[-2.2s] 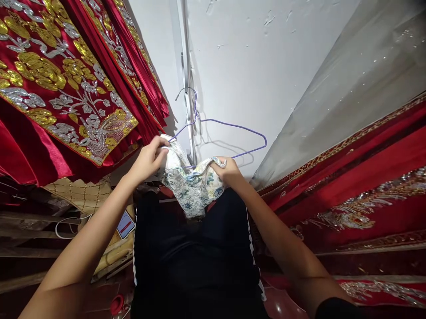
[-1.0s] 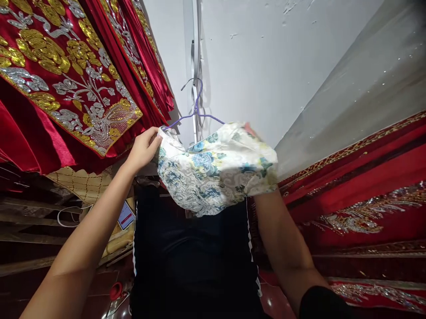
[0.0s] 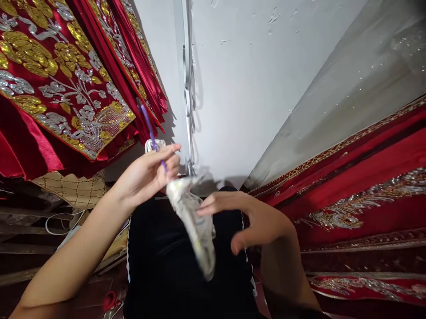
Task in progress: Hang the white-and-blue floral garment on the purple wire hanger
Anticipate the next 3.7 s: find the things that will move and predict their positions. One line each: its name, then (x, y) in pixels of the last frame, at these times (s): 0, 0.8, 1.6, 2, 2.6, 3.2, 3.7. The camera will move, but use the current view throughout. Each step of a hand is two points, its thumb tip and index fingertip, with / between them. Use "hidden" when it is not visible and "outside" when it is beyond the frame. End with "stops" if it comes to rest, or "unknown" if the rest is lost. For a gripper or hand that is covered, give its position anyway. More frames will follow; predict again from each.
white-and-blue floral garment: (193, 220) (181, 166) (190, 154) (194, 169) (188, 165) (179, 164) (189, 161)
purple wire hanger: (157, 149) (162, 128) (173, 112) (184, 136) stops
left hand: (177, 149)/(184, 154) (149, 116)/(149, 110) (170, 156)/(179, 151) (187, 169)/(182, 156) (180, 171)/(183, 163) (175, 182)/(166, 174) (192, 189)/(191, 193)
right hand: (224, 242)/(204, 213) (225, 115)/(217, 125) (256, 102)/(245, 99) (259, 138)/(249, 141) (207, 172)/(207, 173) (189, 179)/(191, 190) (190, 162)/(189, 169)

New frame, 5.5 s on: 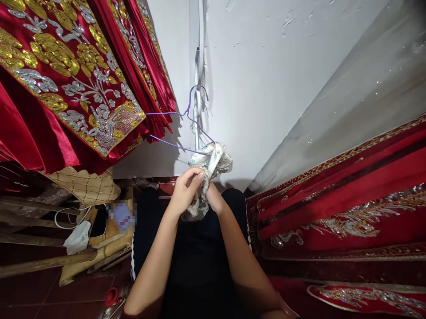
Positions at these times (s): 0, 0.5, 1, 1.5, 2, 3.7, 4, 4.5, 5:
white-and-blue floral garment: (206, 175) (206, 196) (189, 185) (193, 183) (189, 184) (212, 167) (191, 172) (163, 214) (206, 163)
purple wire hanger: (181, 129) (181, 129) (181, 129) (181, 129) (205, 138) (202, 119) (168, 128) (196, 118) (221, 109)
left hand: (202, 175)/(204, 177) (194, 196)/(187, 202) (153, 172)/(153, 172) (158, 165)/(155, 163) (168, 147)/(168, 142) (170, 116)/(172, 108) (162, 118)/(172, 128) unknown
right hand: (201, 171)/(193, 175) (211, 176)/(217, 178) (209, 156)/(205, 155) (216, 159)/(214, 160) (211, 164)/(208, 165) (277, 126)/(259, 131) (222, 144)/(210, 150) (211, 172)/(206, 161) (259, 139)/(249, 141)

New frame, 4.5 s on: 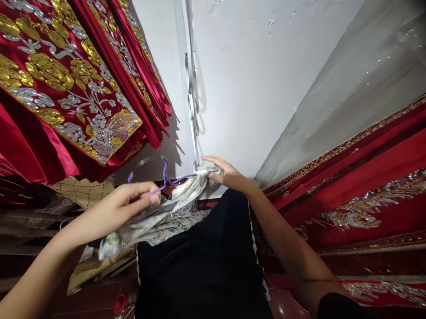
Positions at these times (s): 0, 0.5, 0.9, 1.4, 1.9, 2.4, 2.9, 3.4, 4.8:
white-and-blue floral garment: (163, 217) (204, 164) (197, 168) (197, 166) (197, 163) (197, 164) (194, 162) (202, 165) (201, 173)
purple wire hanger: (189, 121) (214, 110) (190, 134) (194, 137) stops
right hand: (208, 172)/(203, 162) (252, 137)/(244, 140) (234, 143)/(231, 151) (244, 161)/(249, 160) (196, 196)/(196, 191) (203, 191)/(201, 190) (201, 192)/(202, 195) (201, 188)/(207, 192) (198, 136)/(205, 145)

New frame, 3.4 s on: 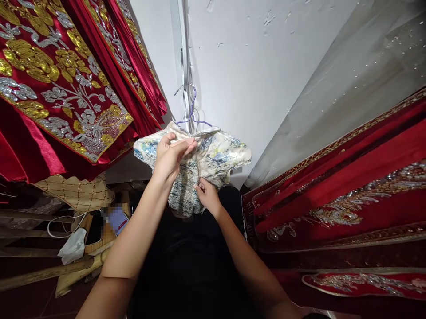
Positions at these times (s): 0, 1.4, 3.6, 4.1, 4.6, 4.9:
white-and-blue floral garment: (196, 164) (194, 172) (184, 192) (171, 209) (173, 188) (182, 178)
left hand: (191, 140)/(174, 137) (197, 154)/(181, 148) (179, 185)/(182, 197) (179, 187)/(179, 190) (137, 181)/(139, 186) (135, 163)/(140, 162)
right hand: (195, 187)/(201, 191) (192, 134)/(199, 143) (176, 211)/(177, 208) (180, 194)/(174, 190) (201, 170)/(202, 165) (200, 164)/(199, 148)

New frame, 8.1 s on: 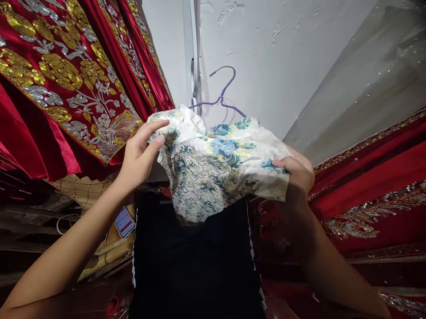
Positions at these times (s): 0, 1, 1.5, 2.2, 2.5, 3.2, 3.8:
white-and-blue floral garment: (213, 161) (192, 176) (202, 169) (194, 167) (197, 166) (202, 166) (199, 173)
purple wire hanger: (220, 111) (175, 139) (198, 140) (193, 140) stops
left hand: (166, 138)/(170, 124) (160, 150)/(160, 138) (200, 192)/(203, 184) (199, 193)/(203, 193) (202, 193)/(205, 191) (194, 136)/(177, 132) (201, 151)/(186, 148)
right hand: (274, 163)/(270, 151) (234, 128)/(229, 136) (257, 138)/(249, 145) (200, 198)/(199, 199) (201, 195)/(202, 194) (202, 193)/(206, 197) (204, 147)/(203, 151)

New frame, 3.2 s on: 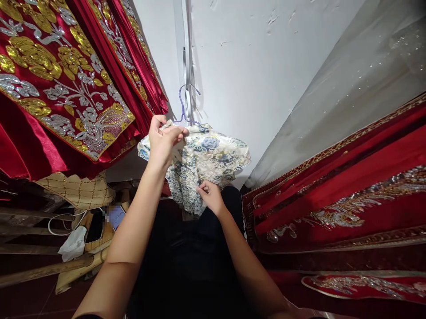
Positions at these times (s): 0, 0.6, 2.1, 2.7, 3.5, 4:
white-and-blue floral garment: (196, 161) (193, 169) (188, 187) (189, 196) (185, 182) (186, 182)
left hand: (187, 130)/(169, 126) (195, 146)/(179, 143) (156, 154)/(158, 158) (199, 194)/(203, 188) (157, 182)/(151, 186) (156, 170)/(151, 175)
right hand: (197, 188)/(201, 192) (197, 142)/(197, 146) (226, 171)/(226, 177) (198, 163)/(187, 178) (200, 152)/(195, 147) (213, 160)/(207, 158)

